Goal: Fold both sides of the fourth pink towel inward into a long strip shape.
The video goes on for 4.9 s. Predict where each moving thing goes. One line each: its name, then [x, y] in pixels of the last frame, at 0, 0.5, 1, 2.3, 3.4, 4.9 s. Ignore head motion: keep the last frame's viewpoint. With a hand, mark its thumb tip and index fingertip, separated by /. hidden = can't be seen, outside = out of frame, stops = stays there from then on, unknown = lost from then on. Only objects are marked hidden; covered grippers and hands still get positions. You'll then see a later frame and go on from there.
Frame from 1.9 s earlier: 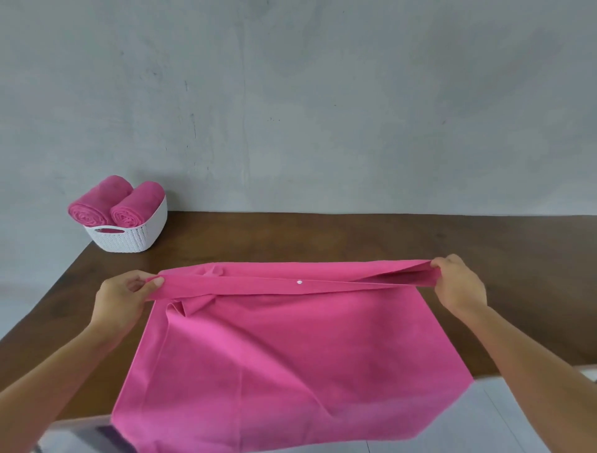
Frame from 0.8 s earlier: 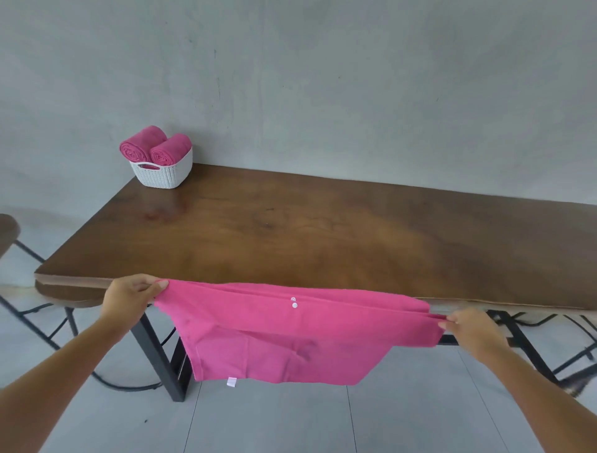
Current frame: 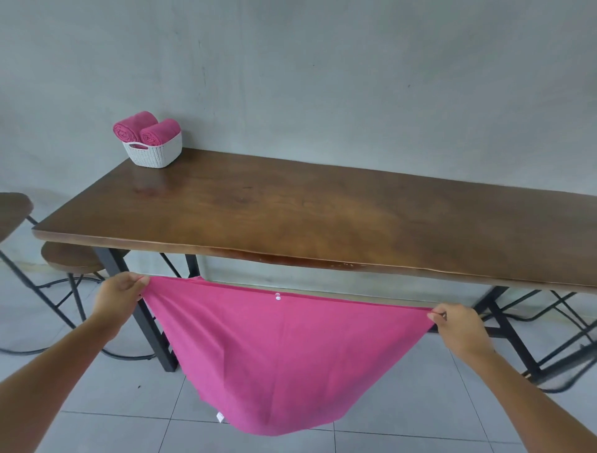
pink towel with white snap button: [280, 355] [285, 361] [284, 330] [292, 272] [307, 226] [307, 232]
left hand: [147, 279]/[151, 286] [152, 276]/[154, 275] [162, 249]/[163, 252] [207, 200]/[209, 202] [240, 163]/[241, 165] [329, 180]/[326, 175]
right hand: [434, 316]/[436, 328] [448, 313]/[447, 309] [431, 285]/[428, 292] [397, 225]/[400, 227] [387, 181]/[388, 181] [373, 180]/[382, 178]

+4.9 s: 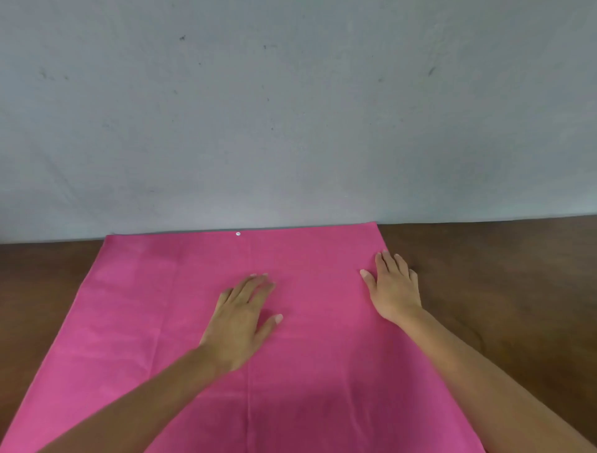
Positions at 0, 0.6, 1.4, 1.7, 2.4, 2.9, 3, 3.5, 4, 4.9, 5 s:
pink towel with white snap button: [247, 355] [247, 355] [247, 355] [247, 355] [278, 382] [293, 398] [297, 403] [288, 420] outside outside outside
left hand: [277, 314]/[272, 284] [289, 329]/[287, 291] [289, 330]/[287, 292] [290, 335]/[289, 307] [425, 368]/[429, 356] [438, 361]/[431, 365] [435, 363]/[435, 371] [414, 355]/[409, 358] [321, 367]/[314, 363] [24, 396]/[34, 375] outside/[3, 378]
right hand: [365, 268]/[379, 254] [412, 369]/[424, 330] outside outside outside outside outside outside outside outside outside

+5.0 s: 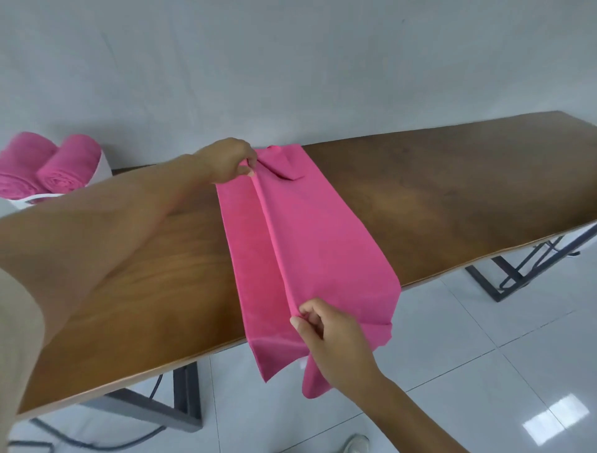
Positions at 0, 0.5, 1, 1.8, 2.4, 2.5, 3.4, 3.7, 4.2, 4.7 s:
pink towel with white snap button: [303, 257] [289, 253] [294, 255] [287, 250] [280, 255] [280, 254] [287, 257] [287, 257] [287, 257] [282, 237]
left hand: [249, 173]/[247, 169] [205, 210]/[206, 214] [283, 255]/[285, 244] [335, 276]/[328, 260] [334, 275]/[329, 259] [334, 275]/[329, 259] [345, 291]/[335, 270] [331, 264]/[323, 256] [289, 210]/[281, 199] [280, 193]/[278, 191]
right hand: [295, 317]/[300, 328] [260, 346]/[257, 344] [328, 338]/[326, 339] [373, 329]/[378, 334] [375, 361]/[378, 362] [375, 362]/[386, 371] [406, 288]/[399, 285] [391, 269]/[384, 267] [350, 220]/[344, 216] [325, 199]/[320, 197]

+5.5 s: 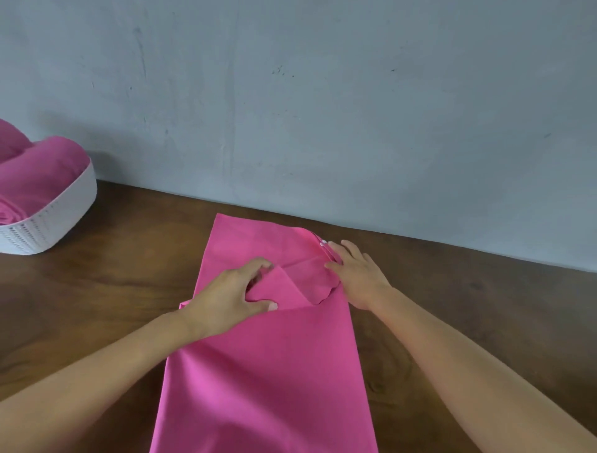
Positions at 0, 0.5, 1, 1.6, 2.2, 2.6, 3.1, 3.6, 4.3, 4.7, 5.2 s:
pink towel with white snap button: [269, 346] [269, 338] [268, 333] [269, 326] [271, 350] [271, 378] [268, 452] outside outside outside outside
left hand: [277, 307]/[273, 280] [233, 243]/[217, 250] [226, 227]/[211, 233] [224, 217]/[219, 212] [211, 221]/[207, 222] [194, 275]/[186, 280] [188, 388]/[175, 401] outside outside outside outside
right hand: [349, 282]/[326, 261] [345, 268]/[338, 258] [342, 266]/[333, 258] [341, 251]/[347, 255] [360, 262]/[363, 265] [364, 310]/[357, 307] [374, 405]/[371, 405] outside outside outside outside

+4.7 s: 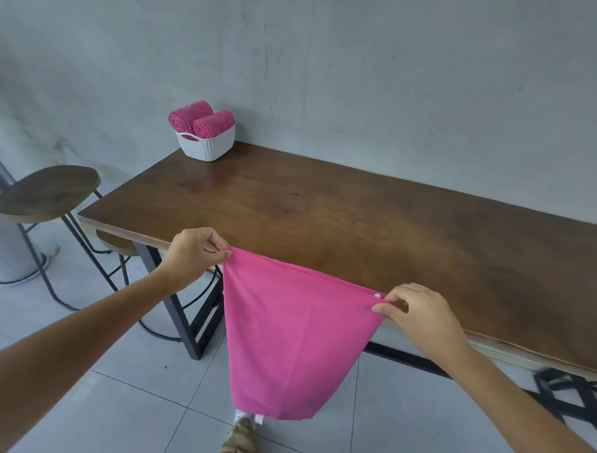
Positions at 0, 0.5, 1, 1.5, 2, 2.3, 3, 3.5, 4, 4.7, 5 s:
pink towel with white snap button: [289, 332] [302, 319] [312, 312] [324, 318] [328, 306] [333, 295] [341, 264] [339, 247] [335, 246] [337, 262] [337, 262]
left hand: [229, 256]/[224, 256] [243, 256]/[239, 254] [257, 251]/[251, 246] [267, 242]/[266, 237] [282, 211]/[282, 208] [291, 197]/[290, 195] [308, 174]/[304, 179] [318, 161]/[313, 168] [333, 165]/[325, 162] [361, 193]/[355, 183] [361, 194]/[354, 185]
right hand: [373, 307]/[387, 314] [387, 307]/[397, 313] [397, 287]/[395, 290] [387, 270]/[389, 277] [383, 239]/[385, 245] [384, 224]/[386, 229] [390, 191]/[393, 196] [392, 176]/[395, 181] [395, 171]/[399, 181] [377, 200]/[392, 195] [380, 225]/[396, 218]

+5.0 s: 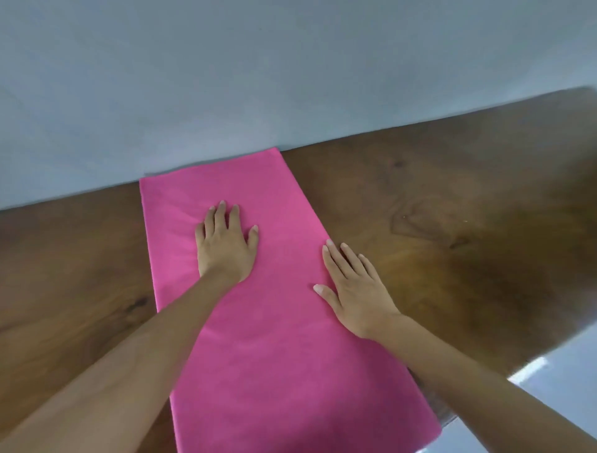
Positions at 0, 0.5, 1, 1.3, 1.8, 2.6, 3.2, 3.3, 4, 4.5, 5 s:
pink towel with white snap button: [266, 308] [266, 308] [266, 308] [267, 308] [263, 311] [285, 350] [244, 402] [239, 389] [228, 412] [224, 390] [230, 401]
left hand: [253, 225]/[232, 208] [253, 228]/[233, 210] [298, 264]/[311, 244] [329, 262]/[346, 256] [329, 260]/[320, 245] [300, 247]/[293, 221] [182, 286]/[185, 258] [156, 291]/[164, 269] [267, 418]/[257, 356] [276, 440]/[262, 378] [270, 426]/[262, 377]
right hand: [319, 284]/[327, 246] [381, 403]/[396, 346] [400, 431]/[422, 373] [400, 432]/[415, 368] [433, 444]/[424, 426] outside outside outside outside outside outside

